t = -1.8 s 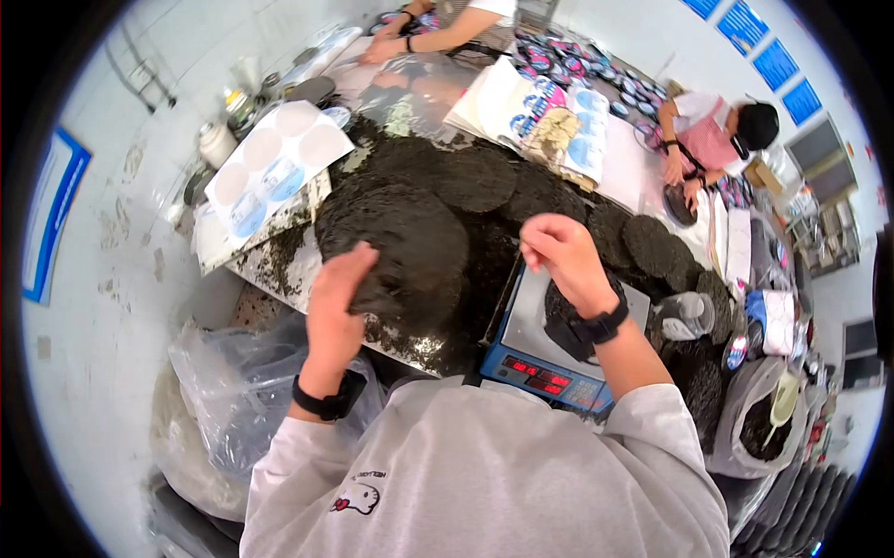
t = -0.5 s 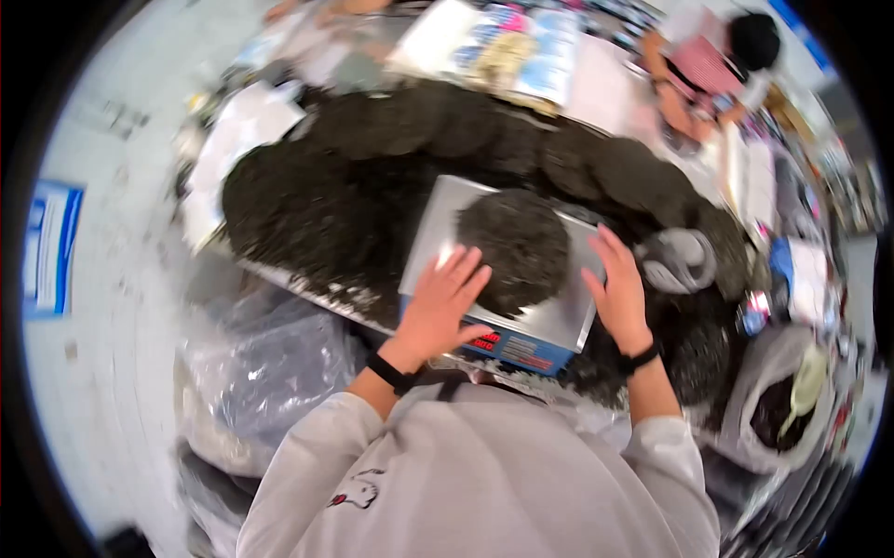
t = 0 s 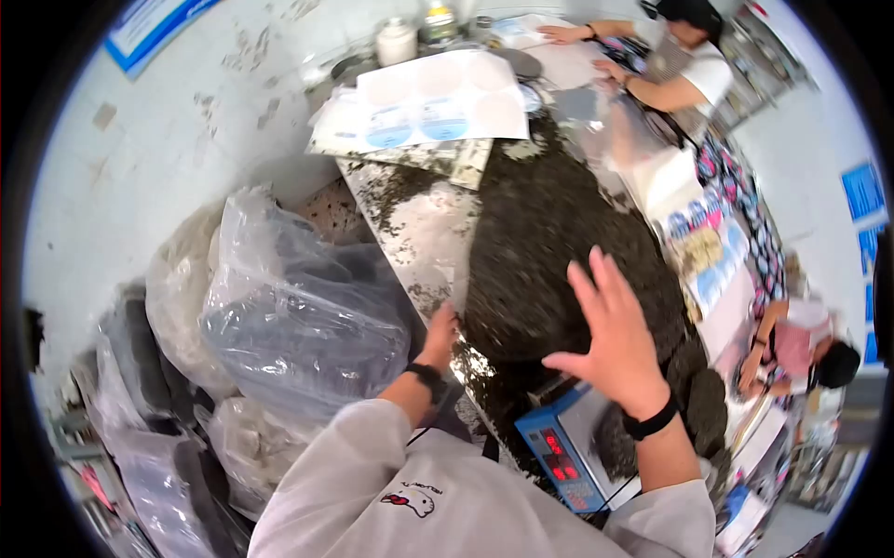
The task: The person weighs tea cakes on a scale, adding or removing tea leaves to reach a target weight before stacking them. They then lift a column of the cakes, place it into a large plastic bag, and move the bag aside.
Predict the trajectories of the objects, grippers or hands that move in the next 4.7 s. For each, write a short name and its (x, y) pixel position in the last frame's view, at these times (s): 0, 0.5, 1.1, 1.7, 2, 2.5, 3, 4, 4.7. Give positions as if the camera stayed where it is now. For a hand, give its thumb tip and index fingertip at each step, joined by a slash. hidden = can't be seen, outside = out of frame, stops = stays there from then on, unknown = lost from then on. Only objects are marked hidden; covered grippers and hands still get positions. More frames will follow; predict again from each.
tall stack of dark tea cakes: (545, 265) (543, 298) (395, 126) (373, 136) (368, 145) (380, 154) stops
large clear plastic bag: (307, 314) (307, 314) (307, 314) (302, 318) (300, 322) (295, 333) (288, 365) (285, 360) (279, 364)
left hand: (446, 301)/(456, 303) (480, 279)/(486, 297) (353, 199)/(341, 186) (316, 315)/(321, 315) (314, 338)/(318, 338) (292, 390)/(293, 386) (252, 462)/(237, 445) (248, 373)/(247, 369) (225, 295)/(230, 292)
right hand: (565, 355)/(582, 276) (555, 335)/(562, 282) (419, 133)/(384, 96) (371, 144)/(348, 107) (347, 146)/(333, 121) (322, 353)/(337, 350) (332, 456)/(352, 450) (331, 507)/(341, 507) (347, 504)/(357, 507)

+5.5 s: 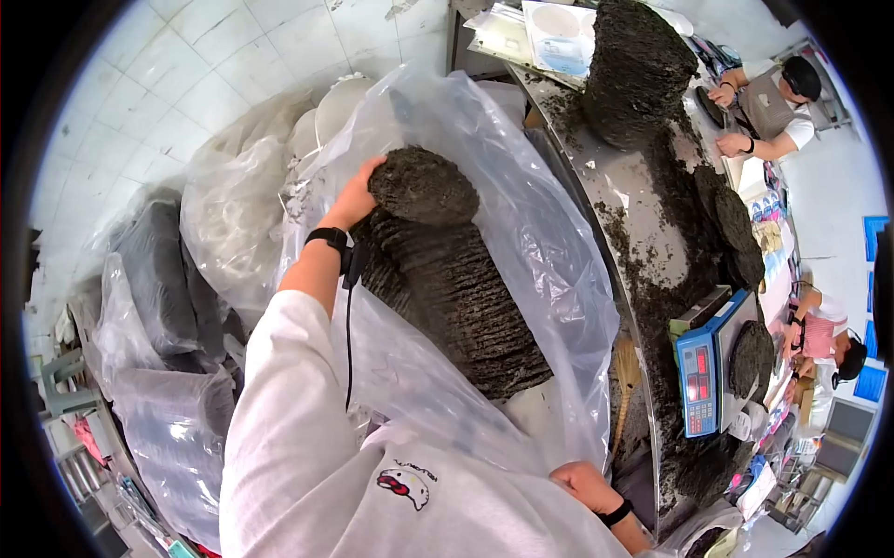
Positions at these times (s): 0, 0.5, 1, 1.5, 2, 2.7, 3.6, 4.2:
long column of dark tea cakes: (468, 300) (468, 300) (468, 300) (468, 300) (468, 300) (487, 307) (726, 228) (676, 232)
dark round tea cake: (423, 186) (434, 176) (406, 186) (410, 199) (424, 191) (443, 214) (654, 110) (662, 165)
left hand: (385, 193)/(388, 155) (400, 187)/(389, 180) (358, 193)/(357, 190) (385, 202)/(401, 184) (401, 196)/(401, 184) (421, 229)/(431, 207) (520, 177)/(499, 116) (669, 155)/(628, 133)
right hand: (549, 484)/(557, 483) (548, 488)/(558, 484) (542, 495)/(551, 490) (539, 498)/(548, 496) (533, 499)/(544, 497) (542, 380)/(539, 379) (764, 357)/(770, 328) (717, 286)/(713, 285)

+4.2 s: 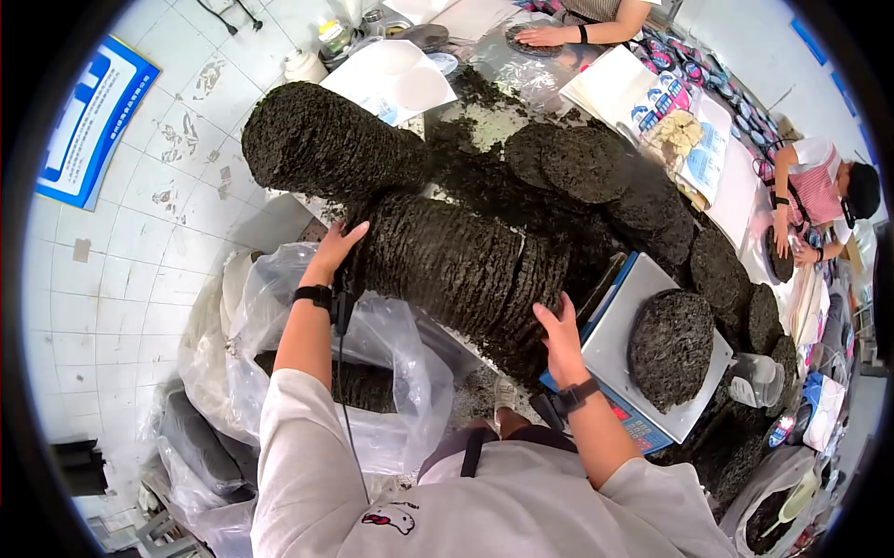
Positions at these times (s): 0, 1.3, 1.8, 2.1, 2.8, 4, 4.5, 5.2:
large clear plastic bag: (349, 363) (349, 363) (347, 371) (336, 374) (316, 504) (311, 490) (318, 392) (318, 392)
long column of dark tea cakes: (454, 272) (537, 222) (493, 230) (489, 255) (453, 299) (517, 216) (556, 229) (563, 255)
left hand: (368, 219)/(347, 217) (454, 254)/(446, 234) (392, 482)/(390, 476) (423, 453)/(399, 426) outside (391, 516)/(392, 511) (477, 220)/(474, 220) (491, 306)/(487, 298)
right hand: (532, 307)/(559, 288) (487, 330)/(495, 217) (520, 311)/(496, 239) (517, 325)/(486, 261) (464, 384)/(445, 358) (576, 259)/(557, 179) (597, 302)/(595, 229) (619, 318)/(630, 232)

